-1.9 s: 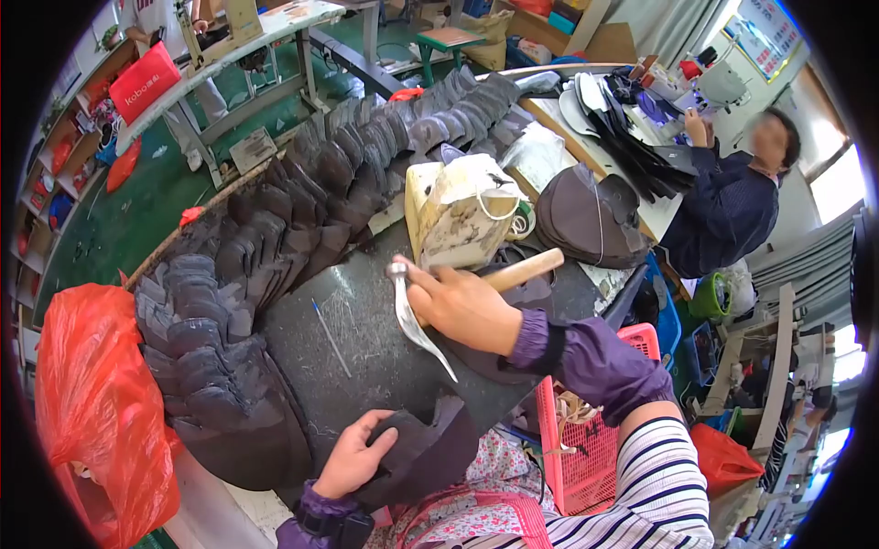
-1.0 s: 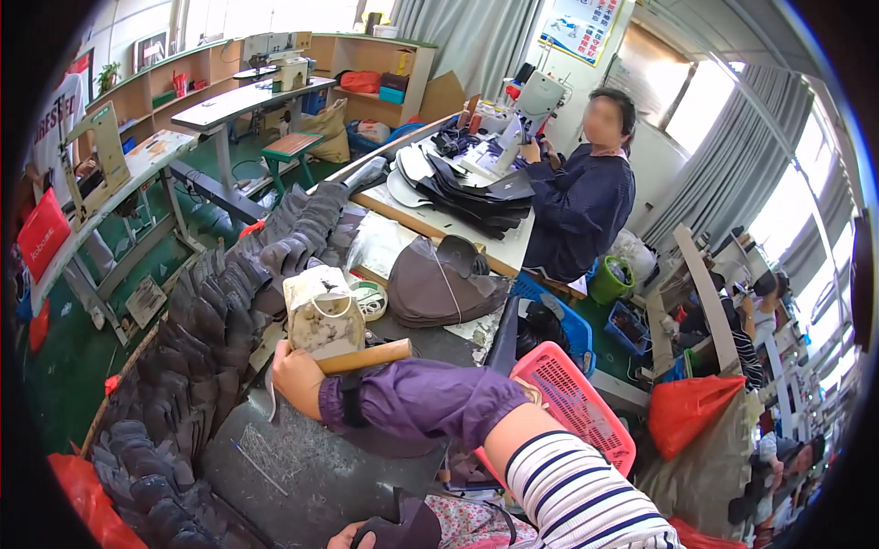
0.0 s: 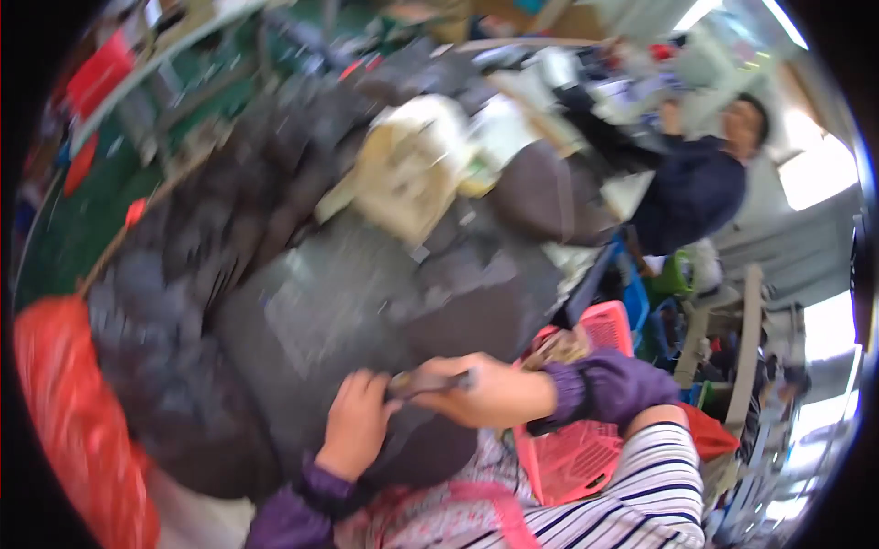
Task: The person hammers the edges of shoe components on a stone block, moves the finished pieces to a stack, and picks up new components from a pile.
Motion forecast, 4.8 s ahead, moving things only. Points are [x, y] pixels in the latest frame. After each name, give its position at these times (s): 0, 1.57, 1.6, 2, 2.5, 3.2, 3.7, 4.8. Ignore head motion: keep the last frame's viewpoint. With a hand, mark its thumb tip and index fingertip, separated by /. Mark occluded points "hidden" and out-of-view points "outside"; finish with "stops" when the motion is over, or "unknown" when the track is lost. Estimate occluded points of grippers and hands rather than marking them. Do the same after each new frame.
metal hammer with wooden handle: [431, 383] [452, 406] [452, 407] [450, 402] [448, 408] [446, 413] [441, 412] [428, 419]
dark brown shoe upper piece: [419, 439] [401, 437] [401, 437] [406, 440] stops
left hand: [395, 408]/[388, 382] [386, 409]/[394, 392] [387, 408]/[394, 390] [393, 417]/[395, 397] [387, 415]/[385, 400] [382, 419]/[379, 403] [384, 426]/[383, 411] [377, 439]/[372, 422]
right hand: [422, 409]/[408, 395] [443, 420]/[420, 403] [443, 420]/[420, 403] [435, 410]/[422, 398] [448, 418]/[417, 404] [454, 421]/[413, 403] [443, 424]/[424, 399] [435, 428]/[407, 406]

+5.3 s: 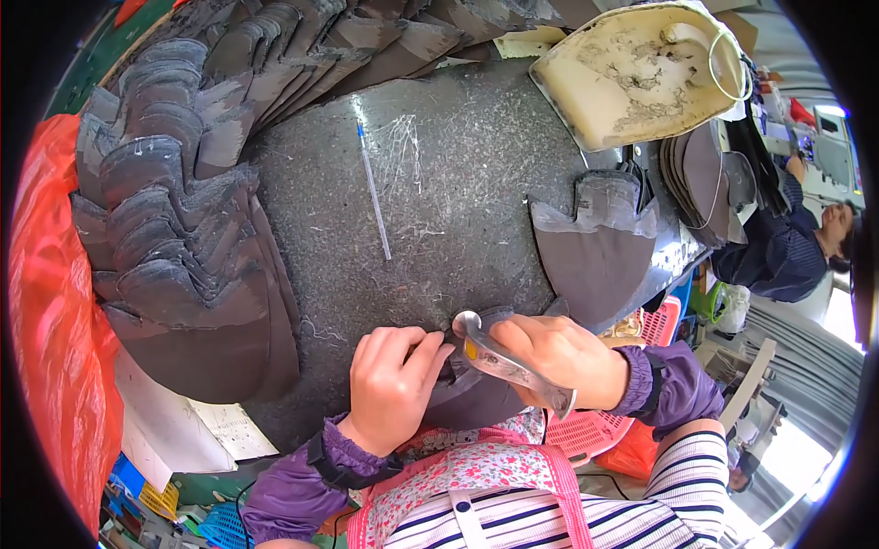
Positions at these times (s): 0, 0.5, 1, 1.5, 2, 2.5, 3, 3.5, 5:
metal hammer with wooden handle: [511, 364] [516, 365] [512, 367] [514, 371] [516, 375] [503, 352] [499, 336] [591, 282] [507, 329]
dark brown shoe upper piece: [472, 382] [478, 384] [475, 384] [478, 385] [489, 377] [490, 375] [475, 375] [596, 254] [593, 257]
dark brown shoe upper piece: [190, 327] [190, 327] [190, 327] [190, 327] [190, 327] [190, 327] hidden hidden [466, 385]
left hand: [439, 358]/[441, 341] [440, 362]/[444, 346] [440, 362]/[439, 346] [445, 368]/[442, 351] [459, 376]/[454, 354] [459, 379]/[455, 354] [170, 264]/[135, 239] [171, 290]/[158, 284] [457, 353]/[435, 347]

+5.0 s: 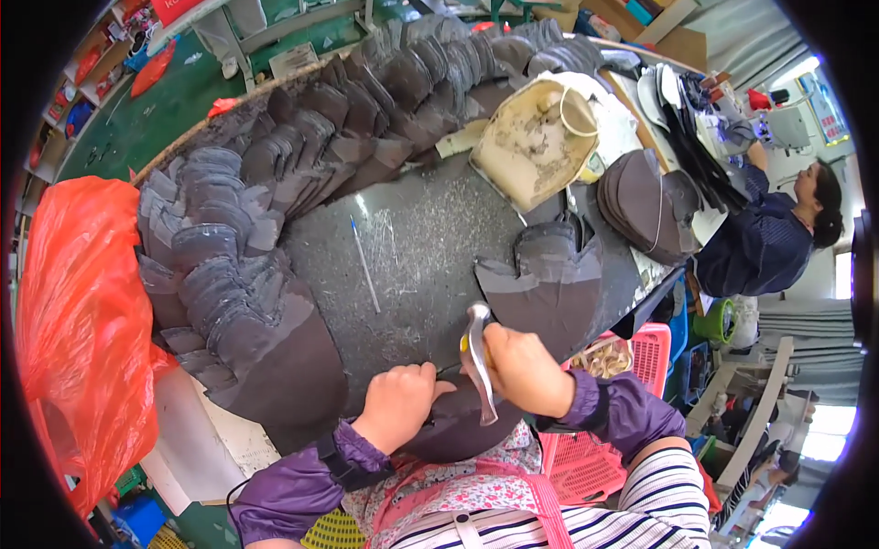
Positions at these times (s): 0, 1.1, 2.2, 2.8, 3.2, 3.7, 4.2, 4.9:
metal hammer with wooden handle: [479, 364] [503, 403] [503, 389] [498, 392] [495, 394] [490, 397] [480, 403] [477, 407]
left hand: [444, 390]/[425, 386] [432, 371]/[443, 358] [433, 390]/[442, 372] [435, 396]/[438, 377] [425, 402]/[426, 378] [423, 406]/[424, 390] [418, 413]/[417, 395] [425, 421]/[421, 402]
right hand: [477, 362]/[486, 351] [481, 409]/[491, 389] [485, 399]/[470, 379] [498, 411]/[478, 381] [498, 407]/[478, 382] [493, 411]/[475, 382] [485, 410]/[468, 385] [480, 413]/[461, 391]

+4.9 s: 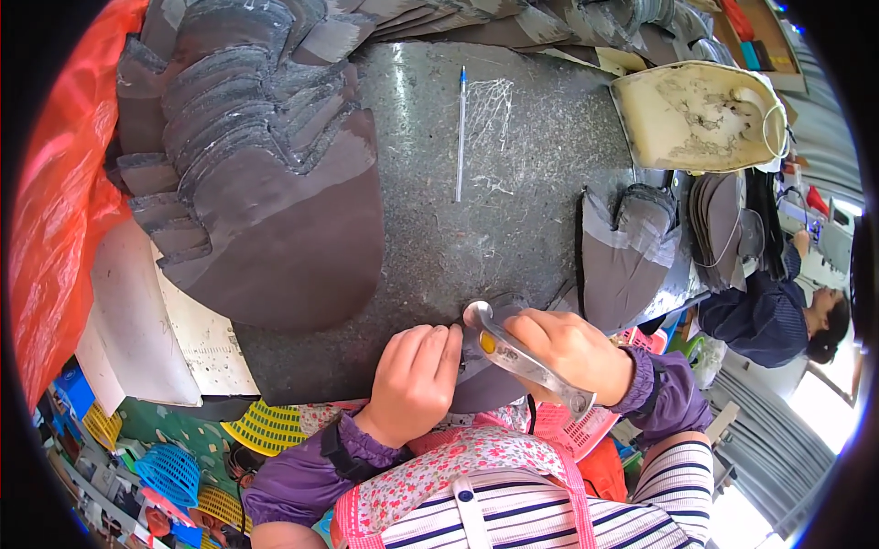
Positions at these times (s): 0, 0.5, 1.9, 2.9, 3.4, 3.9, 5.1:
metal hammer with wooden handle: [525, 361] [524, 359] [512, 340] [635, 317] [599, 343] [541, 373] [553, 357]
dark brown shoe upper piece: [481, 371] [482, 372] [473, 363] [624, 271] stops
dark brown shoe upper piece: [284, 233] [284, 233] [284, 233] [390, 304] [496, 351] [480, 366] [485, 367]
left hand: [448, 357]/[454, 331] [450, 354]/[452, 333] [337, 237]/[318, 202] [320, 304]/[306, 265] [477, 341]/[480, 311] [482, 316]/[496, 296] [463, 329]/[487, 312]
right hand: [522, 368]/[516, 336] [519, 372]/[512, 340] [505, 331]/[520, 315] [626, 295]/[646, 282] [579, 338]/[595, 316] [521, 373]/[533, 348] [525, 361]/[523, 331]

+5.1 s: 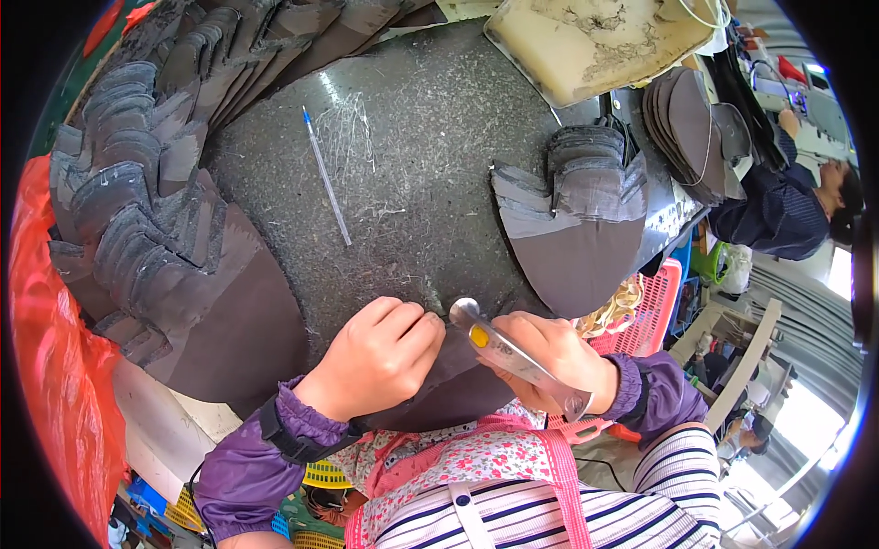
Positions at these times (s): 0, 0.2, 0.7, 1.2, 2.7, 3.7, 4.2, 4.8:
metal hammer with wooden handle: [516, 358] [509, 359] [500, 364] [495, 365] [479, 374] [473, 359] [605, 235] [598, 281]
dark brown shoe upper piece: [450, 384] [444, 384] [445, 387] [438, 389] [445, 391] [451, 382] [543, 289] [568, 255]
dark brown shoe upper piece: [222, 318] [222, 318] [222, 318] [222, 318] [222, 318] [222, 318] [222, 318] [293, 357]
left hand: [420, 352]/[438, 329] [415, 352]/[425, 326] [418, 357]/[425, 337] [411, 361]/[414, 348] [410, 381]/[406, 360] [424, 396]/[417, 370] [177, 291]/[127, 284] [255, 383]/[244, 375]
right hand: [490, 368]/[473, 342] [485, 369]/[466, 347] [496, 373]/[477, 341] [501, 382]/[474, 345] [482, 383]/[446, 354] [469, 346]/[456, 331] [586, 236]/[599, 211] [594, 256]/[591, 241]

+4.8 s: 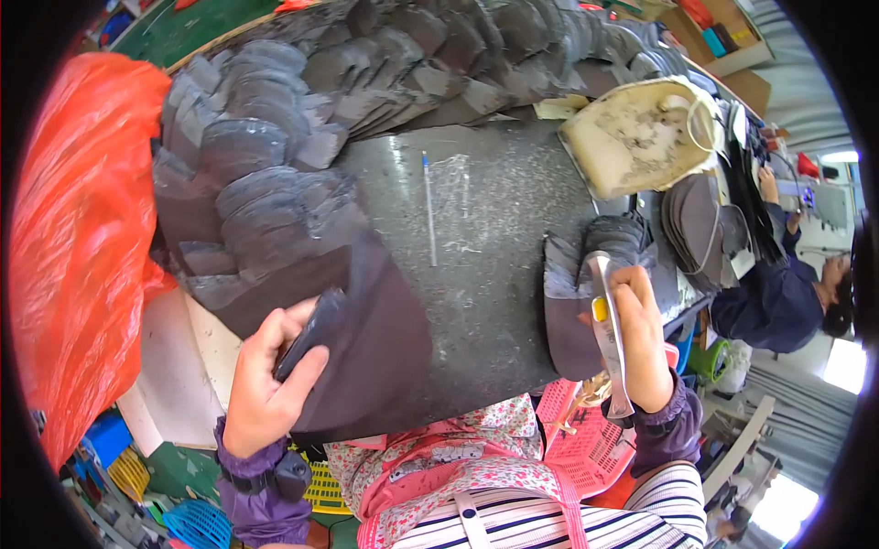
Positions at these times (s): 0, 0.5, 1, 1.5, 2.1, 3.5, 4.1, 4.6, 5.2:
metal hammer with wooden handle: [608, 334] [544, 387] [520, 398] [523, 388] [517, 387] [499, 388] [485, 394] stops
dark brown shoe upper piece: [360, 343] [471, 406] [450, 402] [448, 402] [458, 405] [452, 406] stops
left hand: [325, 352]/[312, 344] [452, 364]/[462, 337] [451, 352]/[463, 336] [439, 360]/[458, 348] [445, 368]/[455, 349] [425, 380]/[435, 364] [419, 387]/[423, 367] [420, 389]/[421, 372] [418, 391]/[421, 376]
right hand: [607, 315]/[607, 302] [520, 395]/[525, 368] [503, 400]/[501, 376] [500, 397]/[492, 373] [497, 389]/[488, 371] [495, 404]/[484, 369] [486, 404]/[466, 370] [484, 413]/[464, 374] [483, 414]/[462, 375]

